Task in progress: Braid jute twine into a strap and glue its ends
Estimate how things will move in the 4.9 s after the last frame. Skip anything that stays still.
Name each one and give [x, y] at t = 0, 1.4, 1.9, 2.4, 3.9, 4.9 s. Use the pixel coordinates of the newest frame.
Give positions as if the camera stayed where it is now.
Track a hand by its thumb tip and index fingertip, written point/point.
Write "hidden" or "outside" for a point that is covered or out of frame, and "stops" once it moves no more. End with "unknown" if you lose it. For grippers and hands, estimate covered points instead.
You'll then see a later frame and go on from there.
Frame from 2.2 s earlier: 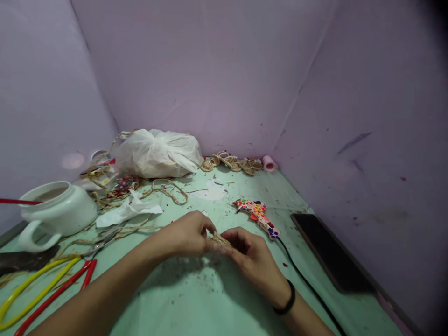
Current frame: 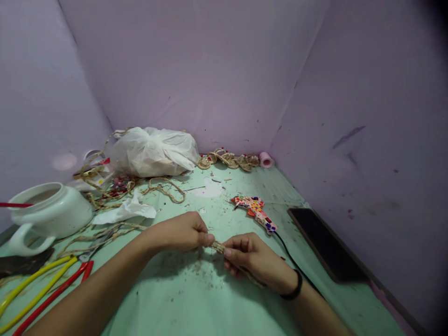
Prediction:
braided jute twine strap: [224, 250] [211, 251] [209, 255] [212, 254] [221, 245] [216, 252]
left hand: [212, 242]/[204, 253] [199, 249]/[200, 256] [188, 260]/[197, 256] [196, 254]/[199, 260] [206, 240]/[205, 253] [203, 250]/[210, 253]
right hand: [219, 253]/[221, 262] [225, 248]/[218, 253] unknown

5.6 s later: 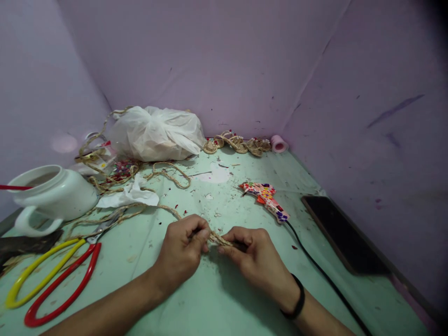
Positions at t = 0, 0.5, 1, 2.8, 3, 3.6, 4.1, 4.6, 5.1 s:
braided jute twine strap: [221, 241] [227, 234] [225, 237] hidden [206, 212] [204, 213] [202, 213] [202, 214] [206, 213]
colorful patterned hot glue gun: [264, 195] [264, 195] [264, 195] [245, 214] [245, 215] [242, 222] [242, 220] [240, 223] [236, 226]
left hand: [209, 227]/[207, 240] [217, 246]/[212, 256] [219, 231]/[214, 238] unknown
right hand: [221, 249]/[218, 254] [226, 243]/[223, 245] [218, 246]/[215, 245] [239, 229]/[256, 250] [238, 231]/[238, 241] [234, 235]/[232, 235] [233, 234]/[230, 227] [228, 237]/[225, 225] [226, 240]/[222, 229]

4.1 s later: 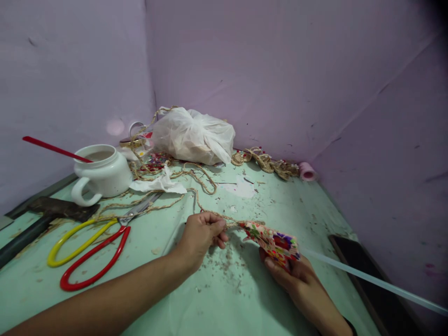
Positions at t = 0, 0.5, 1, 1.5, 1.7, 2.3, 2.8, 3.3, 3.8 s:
braided jute twine strap: [233, 224] [234, 224] [237, 224] [237, 224] [235, 224] [248, 244] [238, 251] stops
colorful patterned hot glue gun: [273, 243] [272, 245] [267, 247] [266, 248] [275, 243] [296, 229] stops
left hand: [232, 220]/[224, 226] [233, 223]/[225, 226] [235, 224]/[227, 227] [236, 224]/[227, 228] [231, 223]/[225, 226] [230, 238]/[228, 242] [221, 233]/[224, 238] [217, 239]/[216, 247] [230, 248]/[216, 257]
right hand: [264, 255]/[256, 245] [259, 257]/[252, 242] [256, 259]/[248, 245] [256, 261]/[248, 248] [264, 256]/[265, 267] [302, 234]/[304, 242] [250, 251]/[244, 251] stops

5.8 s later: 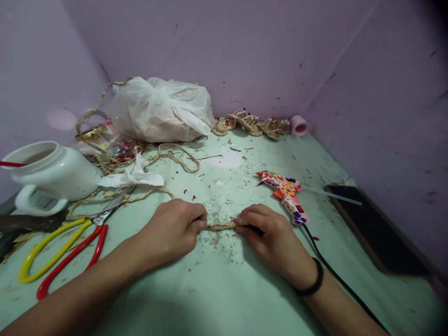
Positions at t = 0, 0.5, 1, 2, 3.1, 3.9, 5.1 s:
left hand: [202, 223]/[197, 233] [206, 223]/[191, 235] [218, 226]/[199, 239] [212, 226]/[195, 235] [203, 226]/[204, 232] [200, 224]/[200, 231] [200, 218]/[201, 225]
right hand: [240, 225]/[233, 227] [240, 224]/[234, 228] [241, 225]/[234, 228] [240, 225]/[234, 227] [240, 226]/[235, 228] [239, 227]/[234, 229] [239, 227]/[231, 217]

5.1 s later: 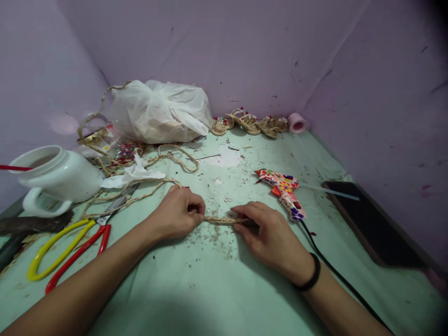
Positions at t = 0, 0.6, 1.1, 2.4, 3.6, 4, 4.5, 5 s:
braided jute twine strap: [222, 220] [217, 216] [222, 213] [222, 211] [224, 211] [224, 213] [229, 211] [231, 212]
left hand: [200, 216]/[201, 222] [204, 213]/[211, 211] [209, 214]/[219, 217] [218, 215]/[220, 215] [208, 212]/[213, 216] [210, 215]/[212, 221] [220, 211]/[226, 205] [225, 216]/[228, 217]
right hand: [238, 224]/[230, 215] [229, 214]/[225, 217] [229, 214]/[225, 216] [227, 214]/[224, 215] [240, 214]/[236, 216] stops

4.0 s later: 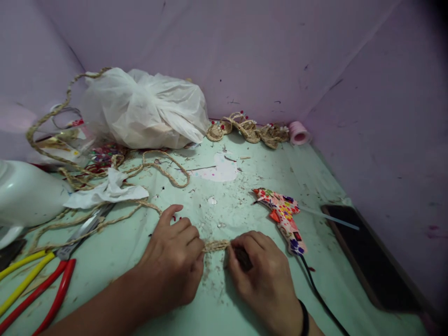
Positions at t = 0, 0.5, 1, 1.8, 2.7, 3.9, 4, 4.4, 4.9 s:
braided jute twine strap: [217, 245] [222, 246] [225, 244] [218, 246] [213, 255] [218, 252] [218, 246] [228, 251] [237, 255]
left hand: [200, 250]/[202, 257] [212, 250]/[220, 240] [218, 249]/[220, 251] [215, 250]/[220, 236] [186, 261]/[202, 253] [187, 254]/[199, 251] [188, 250]/[198, 248] [202, 268]/[207, 273] [205, 277]/[213, 287]
right hand: [233, 247]/[231, 252] [235, 251]/[231, 253] [233, 248]/[231, 252] [233, 252]/[231, 242] [237, 257]/[229, 252] [260, 241]/[257, 232] [262, 243]/[259, 241] [233, 256]/[227, 261] [238, 257]/[237, 262]

